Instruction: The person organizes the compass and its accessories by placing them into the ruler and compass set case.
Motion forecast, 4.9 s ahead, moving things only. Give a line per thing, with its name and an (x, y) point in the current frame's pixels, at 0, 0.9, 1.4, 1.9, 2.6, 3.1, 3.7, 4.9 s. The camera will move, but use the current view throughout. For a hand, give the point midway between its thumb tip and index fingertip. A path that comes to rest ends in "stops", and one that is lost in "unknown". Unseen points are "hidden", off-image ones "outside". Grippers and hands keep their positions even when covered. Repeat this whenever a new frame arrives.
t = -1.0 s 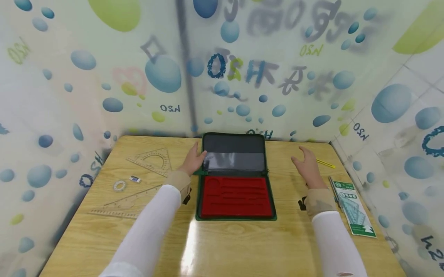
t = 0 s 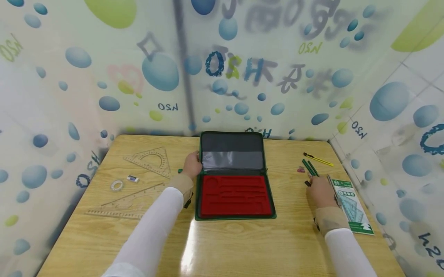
small dark green lead case: (307, 183) (302, 181) (280, 178) (241, 186) (225, 197) stops
right hand: (308, 186) (301, 185) (278, 180) (238, 187) (222, 198) (222, 198) (223, 200) (249, 181)

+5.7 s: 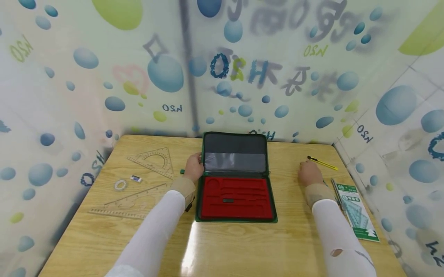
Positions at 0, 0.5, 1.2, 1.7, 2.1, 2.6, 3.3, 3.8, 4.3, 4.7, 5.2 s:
small metal pencil sharpener: hidden hidden hidden hidden (286, 166) (264, 183) (261, 201) stops
right hand: (298, 167) (297, 168) (299, 170) (298, 168) (283, 165) (260, 183) (257, 203) stops

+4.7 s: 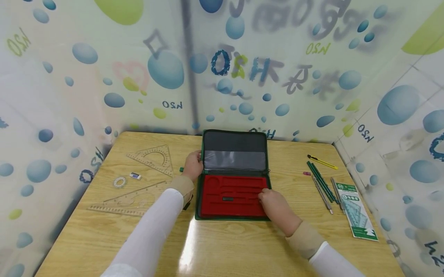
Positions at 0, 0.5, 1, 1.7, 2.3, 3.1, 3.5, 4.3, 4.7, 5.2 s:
small pink compass accessory: (307, 173) (307, 173) (307, 173) hidden hidden hidden (277, 169) (241, 191) (239, 198) (239, 199)
right hand: (257, 202) (257, 201) (281, 174) (302, 168) (302, 170) (287, 168) (274, 170) (239, 194) (235, 200) (235, 203)

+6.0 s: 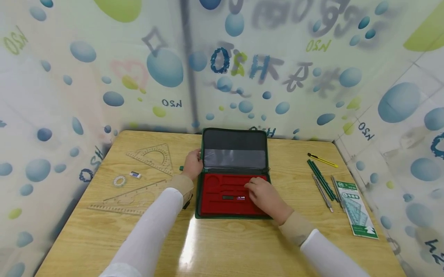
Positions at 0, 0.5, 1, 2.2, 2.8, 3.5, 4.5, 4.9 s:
silver metal compass: (323, 194) (321, 190) (320, 187) (298, 181) (269, 179) (242, 184) stops
right hand: (244, 189) (297, 180) (321, 197) (299, 189) (275, 185) (247, 186) stops

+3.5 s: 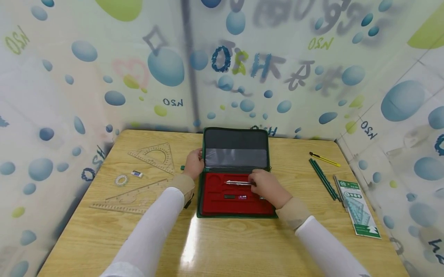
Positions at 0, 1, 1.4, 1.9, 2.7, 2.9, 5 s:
right hand: (248, 186) (247, 187) (247, 186) (247, 186) (275, 172) (295, 171) unknown

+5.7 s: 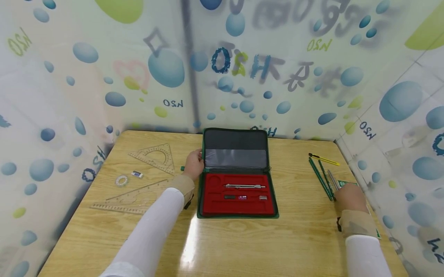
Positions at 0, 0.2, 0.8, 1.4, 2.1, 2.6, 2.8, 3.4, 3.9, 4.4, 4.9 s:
silver metal divider compass: (334, 183) (328, 178) (292, 173) (257, 179) (243, 191) stops
right hand: (337, 196) (330, 192) (295, 183) (265, 187) (250, 193) (248, 192) (249, 191) (251, 192) (251, 193) (288, 168) (323, 180)

